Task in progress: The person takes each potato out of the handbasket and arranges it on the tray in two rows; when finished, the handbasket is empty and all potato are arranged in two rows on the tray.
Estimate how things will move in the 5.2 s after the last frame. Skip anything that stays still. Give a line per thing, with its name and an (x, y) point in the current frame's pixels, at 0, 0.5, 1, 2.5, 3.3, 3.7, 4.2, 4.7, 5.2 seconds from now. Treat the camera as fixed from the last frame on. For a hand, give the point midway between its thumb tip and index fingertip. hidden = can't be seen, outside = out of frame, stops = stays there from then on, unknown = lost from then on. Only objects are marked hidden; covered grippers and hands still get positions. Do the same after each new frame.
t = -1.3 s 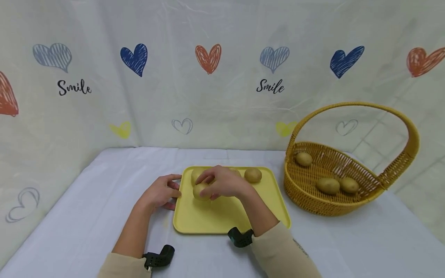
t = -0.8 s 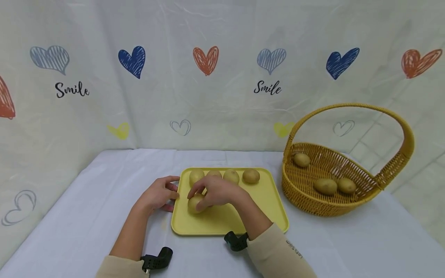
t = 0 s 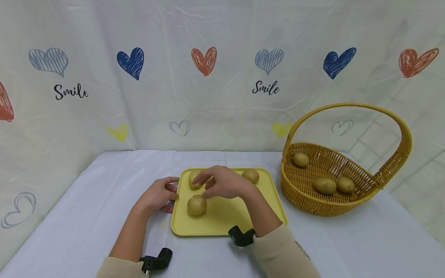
round yellow-brown potato: (300, 160) (300, 160) (300, 160) (300, 160) (300, 160) (300, 159) (299, 162) (301, 158) (303, 149)
right hand: (203, 192) (210, 174) (232, 160) (311, 148) (308, 150) (303, 156) (302, 161) (306, 155) (310, 145)

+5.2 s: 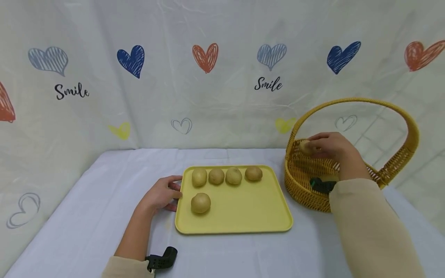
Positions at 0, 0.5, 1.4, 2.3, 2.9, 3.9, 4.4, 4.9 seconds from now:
round yellow-brown potato: (307, 147) (314, 141) (316, 135) (275, 145) (253, 155) (230, 177) (225, 192) (225, 197)
right hand: (314, 142) (318, 134) (327, 129) (283, 139) (260, 151) (232, 174) (228, 191) (228, 197)

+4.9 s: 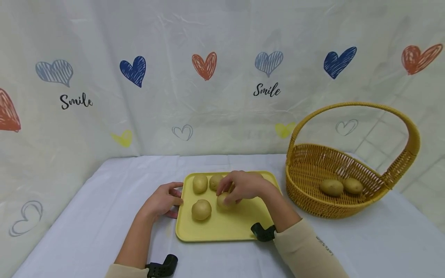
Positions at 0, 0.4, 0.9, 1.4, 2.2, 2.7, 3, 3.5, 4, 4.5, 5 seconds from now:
right hand: (229, 202) (227, 206) (227, 206) (227, 209) (229, 197) (236, 187) (245, 181) (260, 169) (275, 159) (290, 159) (304, 160)

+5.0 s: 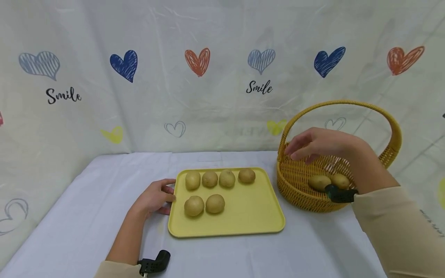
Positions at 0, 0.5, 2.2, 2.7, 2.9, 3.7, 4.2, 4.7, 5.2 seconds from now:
oblong yellow-brown potato: (320, 182) (320, 182) (322, 183) (323, 181) (320, 175) (314, 158) (309, 153) (305, 153) (299, 155)
right hand: (294, 156) (305, 157) (323, 181) (323, 178) (319, 171) (314, 154) (309, 147) (306, 148) (301, 149)

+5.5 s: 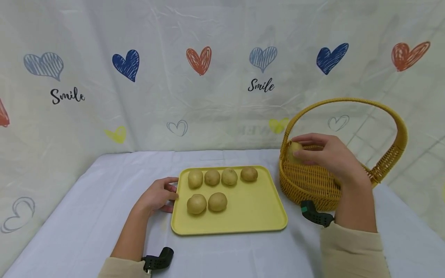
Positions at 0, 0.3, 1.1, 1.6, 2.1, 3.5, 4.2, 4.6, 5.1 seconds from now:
oblong yellow-brown potato: (295, 152) (284, 157) (261, 173) (250, 187) (240, 195) (238, 201) stops
right hand: (298, 147) (288, 152) (263, 170) (249, 184) (241, 194) (238, 199) (243, 188) (250, 179) (257, 172)

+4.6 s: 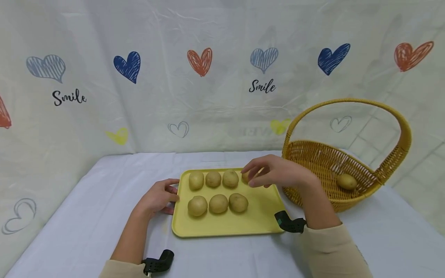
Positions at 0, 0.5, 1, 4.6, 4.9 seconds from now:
oval yellow-brown potato: (346, 181) (346, 181) (346, 181) hidden (329, 161)
right hand: (251, 180) (258, 174) (274, 165) unknown

